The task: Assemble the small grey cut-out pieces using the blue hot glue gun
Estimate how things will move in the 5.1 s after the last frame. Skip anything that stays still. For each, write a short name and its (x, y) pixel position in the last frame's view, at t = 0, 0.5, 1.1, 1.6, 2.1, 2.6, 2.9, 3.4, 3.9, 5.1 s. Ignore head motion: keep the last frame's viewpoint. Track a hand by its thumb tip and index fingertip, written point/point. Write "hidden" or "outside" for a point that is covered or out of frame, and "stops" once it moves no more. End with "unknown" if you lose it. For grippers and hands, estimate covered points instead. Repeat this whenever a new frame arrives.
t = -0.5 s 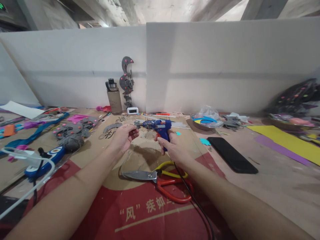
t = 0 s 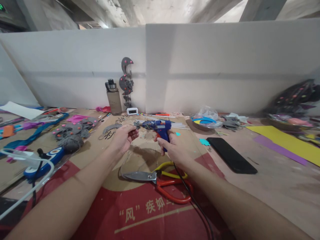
blue hot glue gun: (159, 126) (160, 126) (159, 126) (160, 126) (160, 126) (166, 129) (167, 138) stops
small grey star cut-out: (137, 125) (137, 125) (137, 125) (137, 125) (137, 125) (141, 124) (145, 125) (154, 134) (146, 130) (137, 127)
scissors with red and yellow handles: (157, 177) (157, 177) (157, 177) (157, 177) (157, 177) (157, 177) (157, 177) (157, 177) (157, 177) (160, 163)
left hand: (136, 127)/(135, 128) (137, 127)/(135, 128) (137, 127)/(135, 128) (137, 127)/(135, 128) (137, 127)/(135, 128) (139, 127)/(138, 128) (144, 129)/(143, 131) (154, 137)/(150, 139) (149, 132)/(146, 134) (139, 128)/(136, 130)
right hand: (157, 138)/(158, 134) (158, 137)/(158, 135) (157, 137)/(158, 134) (157, 137)/(158, 134) (158, 137)/(158, 135) (163, 135)/(164, 135) (167, 139)/(174, 142) (159, 134)/(160, 138) (168, 129)/(164, 132) (176, 172)/(163, 160)

